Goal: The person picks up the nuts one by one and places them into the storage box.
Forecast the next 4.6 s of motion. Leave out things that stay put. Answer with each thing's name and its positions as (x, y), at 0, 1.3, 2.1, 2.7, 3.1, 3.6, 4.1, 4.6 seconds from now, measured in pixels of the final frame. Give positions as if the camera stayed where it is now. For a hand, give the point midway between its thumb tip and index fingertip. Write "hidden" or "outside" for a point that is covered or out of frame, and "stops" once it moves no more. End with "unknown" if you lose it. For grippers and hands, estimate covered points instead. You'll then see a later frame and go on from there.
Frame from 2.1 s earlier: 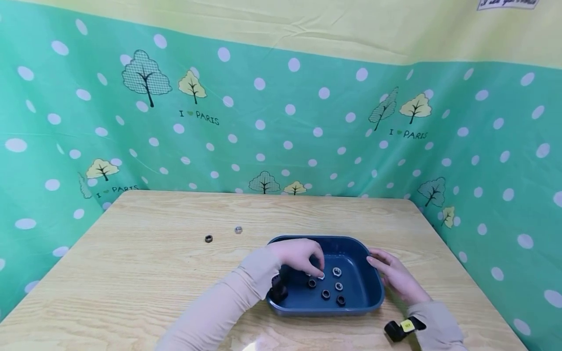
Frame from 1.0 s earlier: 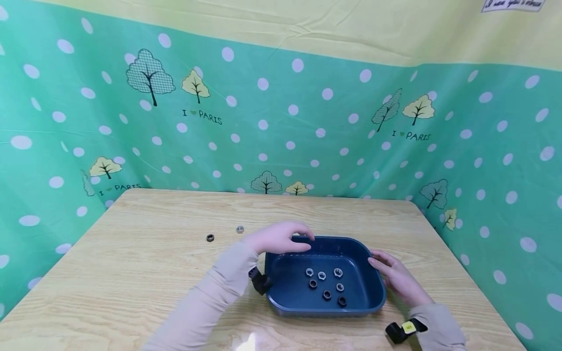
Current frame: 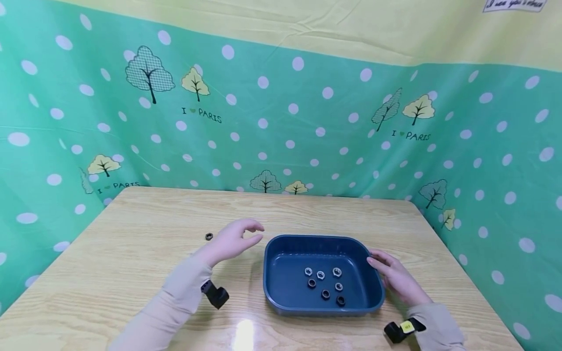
left hand: (259, 235) (208, 231) (205, 230) (204, 236) (204, 240) stops

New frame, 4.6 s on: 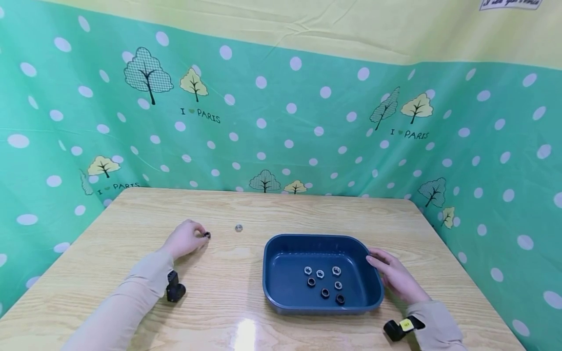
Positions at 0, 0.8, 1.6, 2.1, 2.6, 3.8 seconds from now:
black hex nut: (207, 235) (207, 228) (209, 224) (212, 223) (216, 220) (232, 220)
left hand: (201, 240) (200, 232) (203, 228) (205, 226) (210, 224) (226, 224)

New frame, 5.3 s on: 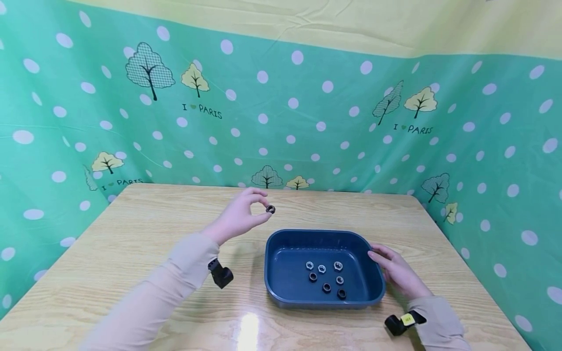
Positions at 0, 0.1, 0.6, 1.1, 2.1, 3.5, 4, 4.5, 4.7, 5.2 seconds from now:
black hex nut: (270, 210) (274, 210) (293, 204) (306, 209) (323, 224) (326, 254) (322, 256) stops
left hand: (266, 214) (269, 213) (289, 208) (302, 214) (320, 228) (323, 257) (320, 259) stops

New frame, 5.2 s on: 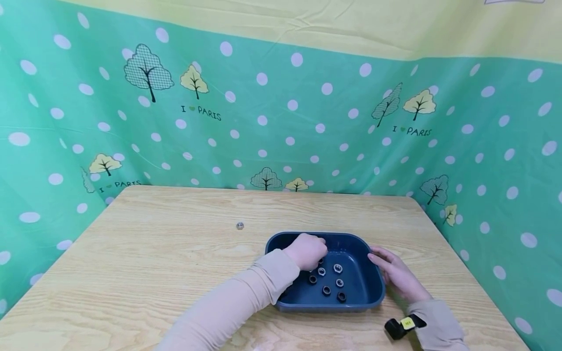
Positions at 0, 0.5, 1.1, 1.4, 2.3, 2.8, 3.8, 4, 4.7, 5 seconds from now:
left hand: (317, 261) (319, 261) (324, 260) (326, 259) (310, 239) (292, 236) (270, 242) (264, 244) (246, 248) (238, 245)

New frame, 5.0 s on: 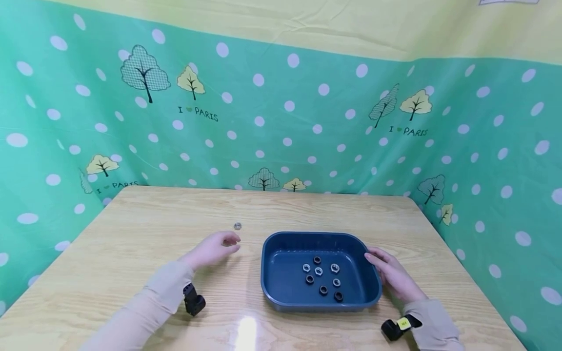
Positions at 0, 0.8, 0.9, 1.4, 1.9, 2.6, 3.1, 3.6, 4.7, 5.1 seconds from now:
left hand: (235, 245) (227, 234) (226, 232) (228, 230) (228, 230) (233, 229) stops

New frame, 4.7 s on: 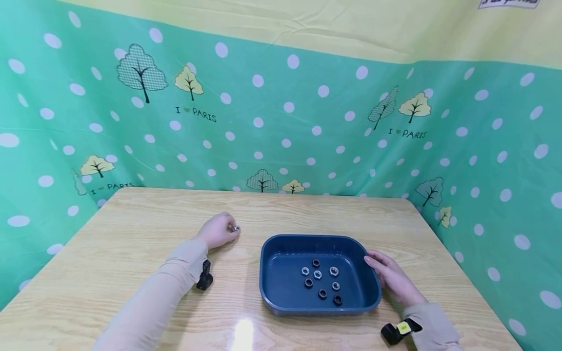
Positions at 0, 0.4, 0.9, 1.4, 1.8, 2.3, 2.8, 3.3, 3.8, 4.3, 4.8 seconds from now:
silver hex nut: (237, 229) (238, 228) (240, 233) (242, 235) (246, 235) (257, 235) (272, 232) (294, 232) (312, 235) (315, 239) (317, 250)
left hand: (231, 234) (233, 233) (235, 237) (236, 240) (240, 239) (252, 239) (268, 238) (290, 236) (308, 240) (313, 243) (313, 255)

